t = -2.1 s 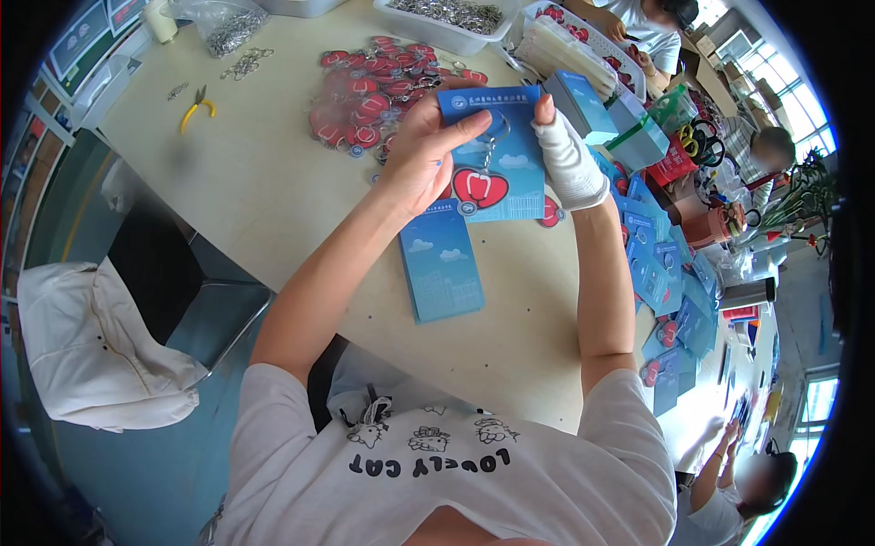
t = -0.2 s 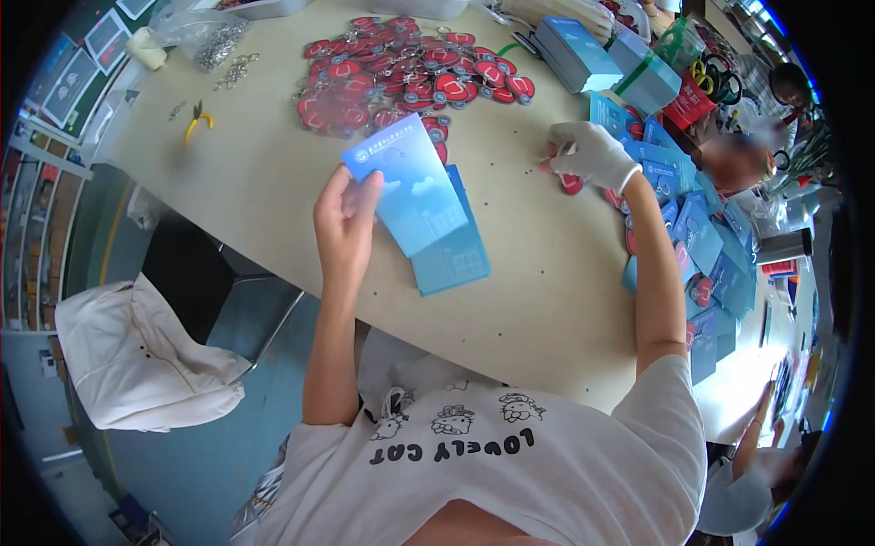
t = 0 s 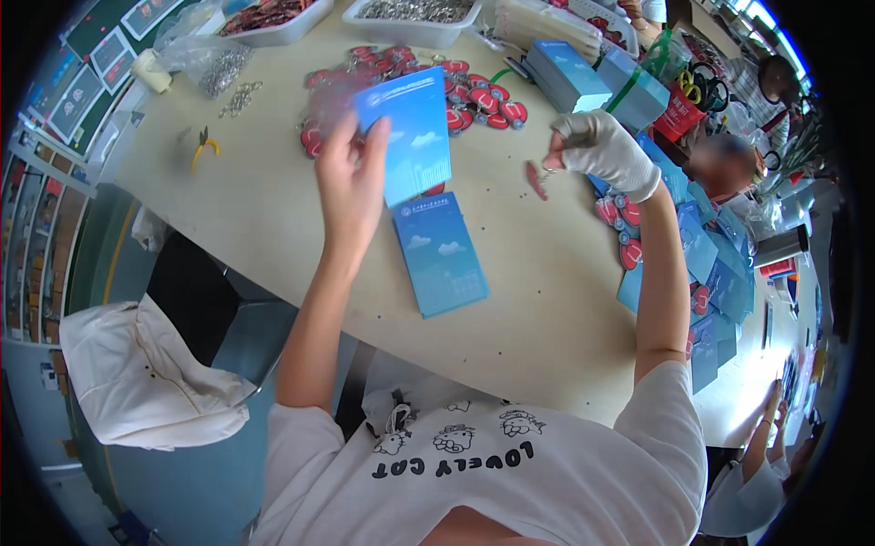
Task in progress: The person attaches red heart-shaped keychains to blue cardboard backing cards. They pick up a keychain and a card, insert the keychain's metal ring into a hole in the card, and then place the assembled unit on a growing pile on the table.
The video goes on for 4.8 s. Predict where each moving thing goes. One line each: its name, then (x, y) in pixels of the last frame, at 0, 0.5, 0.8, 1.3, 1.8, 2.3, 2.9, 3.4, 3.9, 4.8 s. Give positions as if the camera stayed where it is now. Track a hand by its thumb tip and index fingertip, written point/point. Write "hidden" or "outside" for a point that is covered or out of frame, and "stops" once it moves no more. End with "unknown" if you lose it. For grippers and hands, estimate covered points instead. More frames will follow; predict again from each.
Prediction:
blue backing card: (407, 136) (453, 115) (450, 118) (442, 117) (446, 133) (424, 118) (431, 119) (435, 125) (640, 175) hidden
red heart keychain: (537, 177) (464, 135) (448, 147) (441, 151) (445, 163) (436, 153) (439, 155) (439, 161) (610, 187) hidden
left hand: (383, 123)/(384, 124) (444, 106)/(446, 96) (443, 108)/(442, 93) (433, 102)/(434, 87) (438, 108)/(437, 89) (421, 103)/(417, 87) (420, 102)/(417, 85) (427, 103)/(422, 87) (465, 131)/(469, 122) (629, 237)/(628, 176)
right hand: (549, 159)/(550, 154) (482, 106)/(471, 102) (478, 100)/(477, 79) (463, 102)/(454, 87) (464, 116)/(457, 99) (464, 131)/(463, 109) (467, 112)/(483, 75) (467, 112)/(466, 90) (648, 178)/(656, 157) (656, 221)/(669, 193)

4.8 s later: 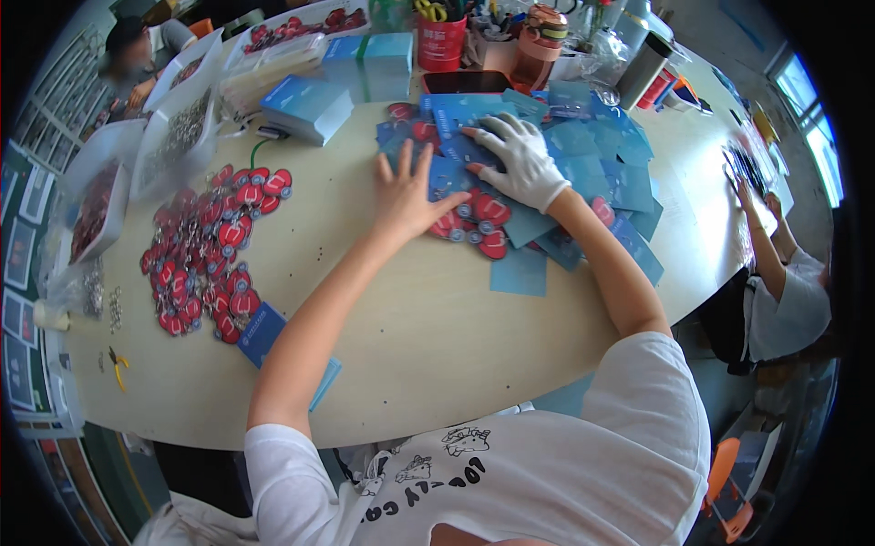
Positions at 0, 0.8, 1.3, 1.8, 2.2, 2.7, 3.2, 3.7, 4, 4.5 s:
pile of blue cards with keychains: (526, 177) (509, 182) (545, 171) stops
pile of red heart keychains: (208, 248) (208, 248) (208, 248) (208, 248) (230, 247) (283, 221) (247, 228) (275, 201) (239, 218) (200, 266)
red heart keychain: hidden hidden hidden hidden hidden (135, 276) (149, 260) (195, 232) (188, 254) hidden
left hand: (464, 198)/(426, 143) (362, 283)/(333, 239) (355, 385)/(310, 333) (326, 389)/(259, 333) (224, 321)/(166, 273) (265, 274)/(220, 226) (162, 257)/(145, 249) (208, 255)/(198, 234) (220, 306)/(197, 286) (278, 347)/(241, 341)
right hand: (479, 165)/(472, 128) (483, 148)/(451, 129) (301, 275)/(299, 279) (273, 241)/(264, 224) (159, 243)/(153, 221) (240, 199)/(225, 180) (271, 292)/(250, 287) (268, 284)/(255, 281) (273, 265)/(250, 258) (283, 237)/(272, 229)

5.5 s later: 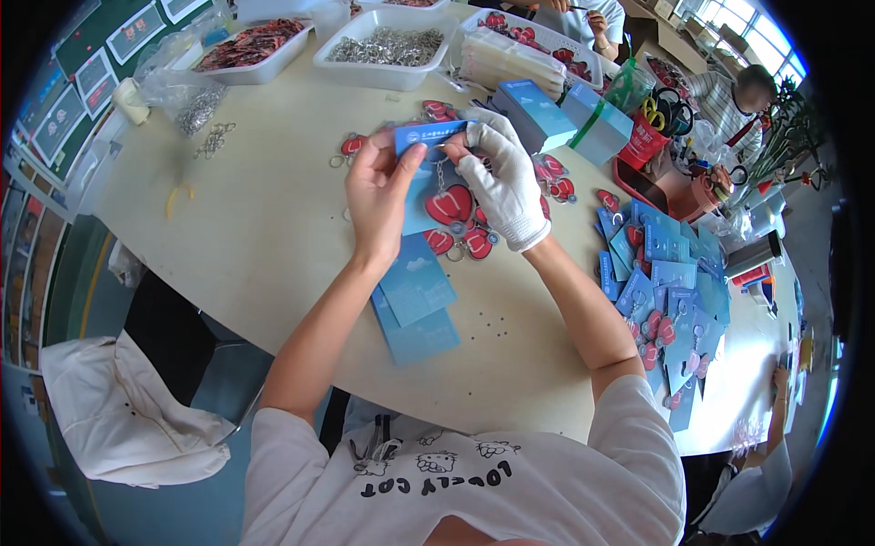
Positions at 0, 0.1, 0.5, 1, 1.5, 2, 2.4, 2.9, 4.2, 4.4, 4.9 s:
red heart keychain: (448, 202) (440, 199) (436, 206) (440, 220) hidden hidden hidden hidden hidden hidden hidden
blue backing card: (414, 277) (414, 277) (414, 277) (414, 277) (409, 272) (386, 245) (464, 220) (463, 219) hidden hidden hidden
red heart keychain: hidden hidden hidden hidden (475, 241) (476, 248) (477, 239) (458, 247) hidden hidden hidden
blue backing card: hidden hidden hidden hidden hidden (424, 295) (424, 295) (424, 295) (382, 215) (307, 196) (366, 175)
red heart keychain: hidden hidden hidden hidden hidden hidden hidden hidden (439, 240) (437, 242) (482, 269)
left hand: (416, 146)/(410, 135) (426, 158)/(416, 135) (431, 167)/(416, 141) (435, 172)/(420, 139) (391, 253)/(371, 232) (373, 222)/(363, 212) (453, 196)/(449, 176) (448, 191)/(450, 170) (350, 197)/(346, 198) (274, 179)/(276, 172) (331, 158)/(334, 149)
right hand: (458, 160)/(461, 146) (457, 164)/(457, 153) (458, 162)/(484, 115) (475, 175)/(476, 126) (536, 233)/(532, 212) (496, 240)/(494, 220) (486, 196)/(504, 174) (484, 201)/(511, 150) (476, 246)/(466, 223) (456, 259)/(444, 233) (472, 250)/(481, 239)

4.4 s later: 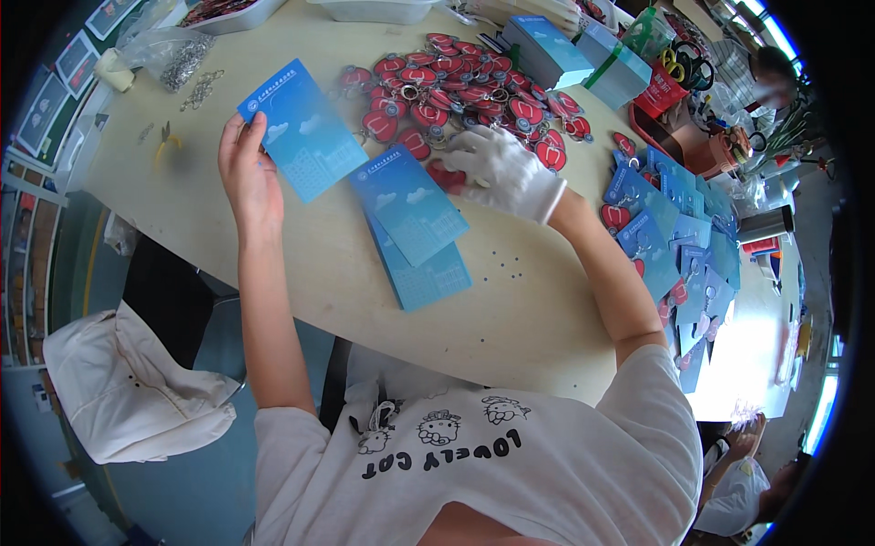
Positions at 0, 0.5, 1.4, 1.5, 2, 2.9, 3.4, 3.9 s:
blue backing card: (302, 131) (367, 105) (462, 150) (461, 146) (468, 157) (659, 164) hidden hidden
red heart keychain: (446, 175) (494, 205) (482, 169) (483, 166) (463, 187) hidden hidden hidden
blue backing card: (409, 205) (409, 205) (409, 205) (409, 205) (409, 205) (406, 205) (377, 219) (307, 88)
red heart keychain: hidden hidden hidden hidden hidden (411, 145) (381, 132) (410, 114)
left hand: (265, 113)/(267, 106) (327, 86)/(331, 78) (460, 128)/(460, 106) (459, 126)/(459, 107) (458, 135)/(454, 106) (384, 183)/(354, 167) (351, 191)/(341, 181) (281, 88)/(286, 84)
right hand: (467, 194)/(453, 166) (483, 185)/(493, 173) (491, 147)/(502, 123) (493, 144)/(506, 119) (477, 136)/(491, 97) (651, 166)/(652, 135) (374, 138)/(368, 128) (436, 102)/(436, 90)

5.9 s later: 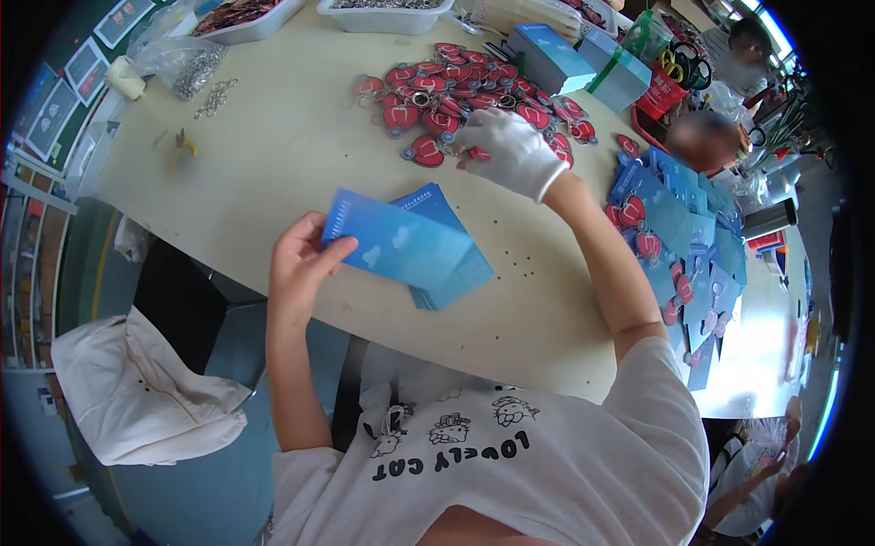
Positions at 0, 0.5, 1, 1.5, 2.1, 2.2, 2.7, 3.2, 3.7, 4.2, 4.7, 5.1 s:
blue backing card: (396, 242) (368, 67) (404, 118) (450, 123) (466, 123) (467, 127) (648, 158) hidden hidden hidden hidden hidden
red heart keychain: (477, 154) (476, 148) (454, 163) (470, 151) (456, 151) (461, 159) (607, 181) hidden hidden hidden hidden hidden
blue backing card: (444, 253) (444, 253) (444, 253) (444, 253) (444, 253) (444, 253) (444, 253) (427, 234) (411, 127) (489, 124) (487, 138) (657, 154)
red heart keychain: hidden hidden hidden hidden hidden hidden hidden (484, 151) (490, 134) (490, 165) (483, 170) (633, 195)
left hand: (354, 237)/(343, 227) (344, 58)/(344, 58) (389, 76)/(379, 77) (444, 86)/(447, 85) (459, 100)/(450, 73) (458, 102)/(447, 70) (422, 204)/(396, 176) (398, 211)/(383, 200) (391, 107)/(387, 108) (487, 110)/(482, 87) (478, 113)/(462, 81) (454, 171)/(416, 148)
right hand: (477, 162)/(473, 148) (475, 154)/(472, 142) (492, 133)/(472, 115) (501, 103)/(489, 91) (485, 97)/(480, 81) (483, 100)/(478, 82) (655, 162)/(644, 131) (497, 148)/(498, 137) (519, 124)/(523, 104) (512, 109)/(525, 91) (504, 122)/(520, 61) (670, 153)/(650, 104)

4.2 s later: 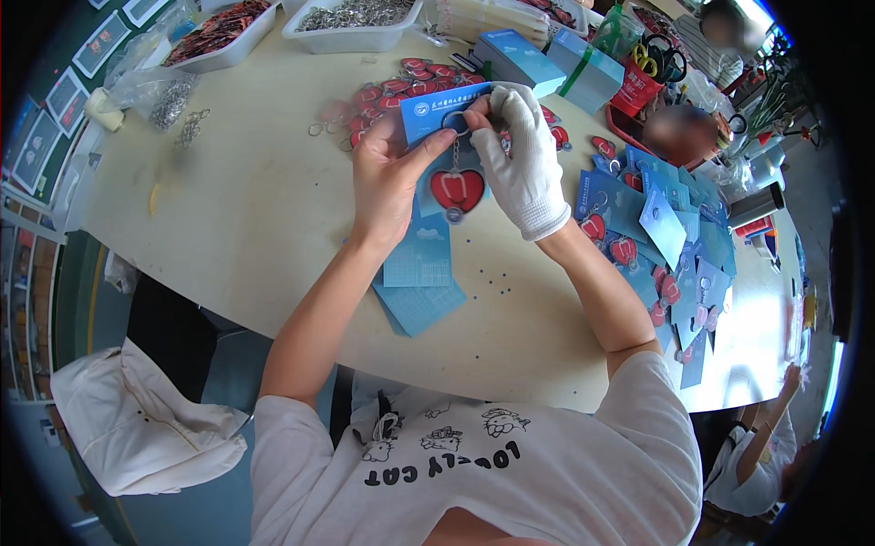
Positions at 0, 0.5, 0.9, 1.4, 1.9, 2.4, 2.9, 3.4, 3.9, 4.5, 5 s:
blue backing card: (448, 147) (446, 162) (632, 158) hidden hidden hidden hidden hidden hidden hidden hidden
red heart keychain: (457, 186) (450, 192) (609, 202) hidden hidden hidden hidden hidden hidden hidden hidden
blue backing card: (417, 243) (417, 243) (417, 243) (421, 241) (420, 204) (439, 134) (472, 150) (471, 149) (567, 166) hidden hidden
red heart keychain: hidden hidden hidden (502, 165) (518, 166) (503, 180) (477, 176) (460, 184) (522, 175) hidden hidden
blue backing card: hidden hidden hidden hidden (431, 224) (431, 224) (431, 224) (431, 224) (431, 224) (417, 184) (388, 140)
red heart keychain: hidden hidden hidden hidden hidden hidden hidden hidden hidden (480, 164) (479, 139)
left hand: (448, 130)/(443, 106) (440, 133)/(422, 101) (424, 192)/(385, 170) (405, 190)/(390, 176) (370, 164)/(369, 162) (405, 88)/(398, 83) (457, 130)/(444, 104) (453, 134)/(444, 98) (445, 174)/(433, 141) (399, 164)/(398, 152) (374, 109)/(378, 105)
right hand: (476, 125)/(488, 106) (469, 139)/(482, 74) (646, 155)/(623, 106) (514, 166)/(509, 153) (516, 163)/(521, 150) (524, 137)/(524, 117) (486, 132)/(491, 109) (484, 131)/(492, 88) (582, 162)/(562, 111) (496, 146)/(494, 135) (514, 124)/(506, 111)

